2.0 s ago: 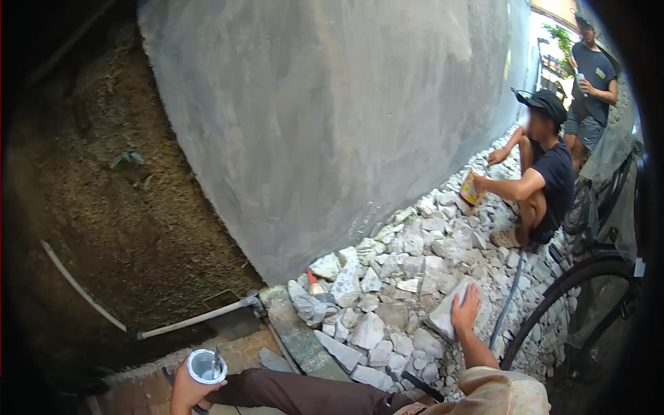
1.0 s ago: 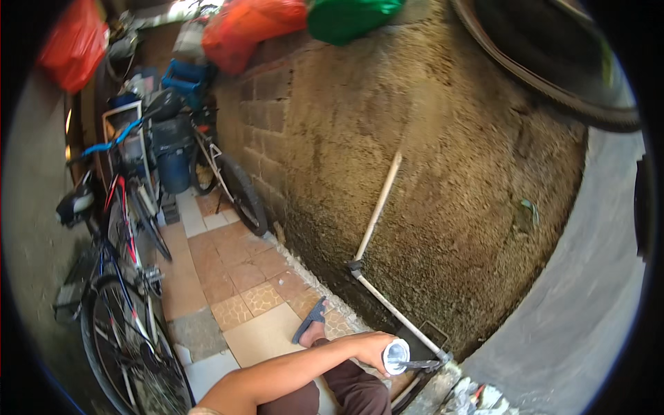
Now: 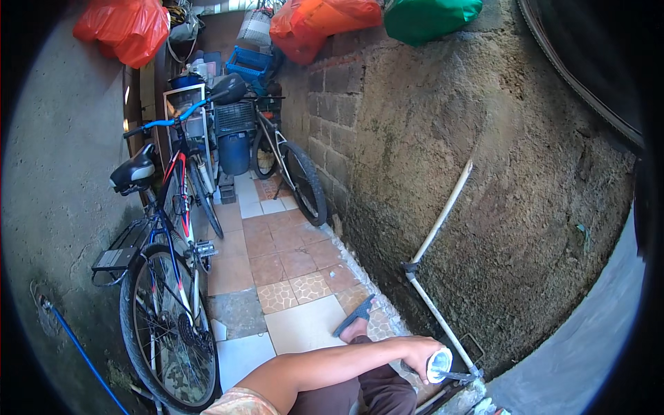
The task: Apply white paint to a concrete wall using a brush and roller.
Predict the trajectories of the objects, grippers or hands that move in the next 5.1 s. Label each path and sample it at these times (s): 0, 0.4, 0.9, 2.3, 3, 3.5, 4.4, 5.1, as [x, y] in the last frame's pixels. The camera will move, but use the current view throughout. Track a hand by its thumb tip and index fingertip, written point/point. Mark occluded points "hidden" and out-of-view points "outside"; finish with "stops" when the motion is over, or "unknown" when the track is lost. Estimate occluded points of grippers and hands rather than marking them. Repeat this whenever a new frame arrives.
small white paint cup with brush: [439, 365] [438, 366] [435, 365] [426, 358] stops
left hand: [420, 383]/[441, 362] [420, 384]/[440, 363] [422, 385]/[443, 366] [413, 374]/[427, 360] [416, 376]/[430, 363] [418, 379]/[432, 361] [410, 374]/[429, 358] [415, 378]/[432, 362]

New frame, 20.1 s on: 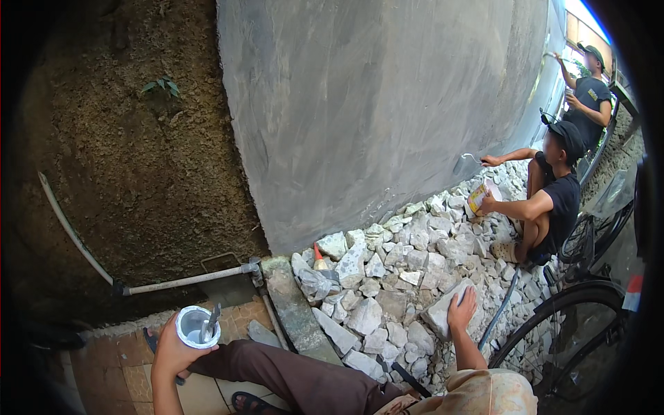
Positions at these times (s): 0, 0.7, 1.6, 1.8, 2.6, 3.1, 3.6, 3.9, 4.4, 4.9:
small white paint cup with brush: [198, 328] [199, 328] [204, 326] [204, 326] [203, 326] [205, 326] [206, 325] [207, 325] [215, 323] [219, 320]

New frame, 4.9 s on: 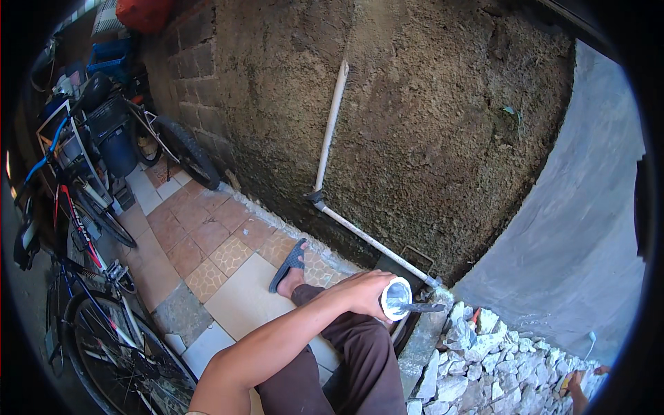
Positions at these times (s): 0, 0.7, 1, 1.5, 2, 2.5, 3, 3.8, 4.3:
left hand: [387, 322]/[399, 288] [389, 320]/[400, 285] [389, 320]/[400, 284] [390, 320]/[404, 286] [393, 319]/[405, 290] [385, 315]/[396, 283] [385, 314]/[395, 283] [384, 306]/[398, 282] [386, 306]/[400, 279]

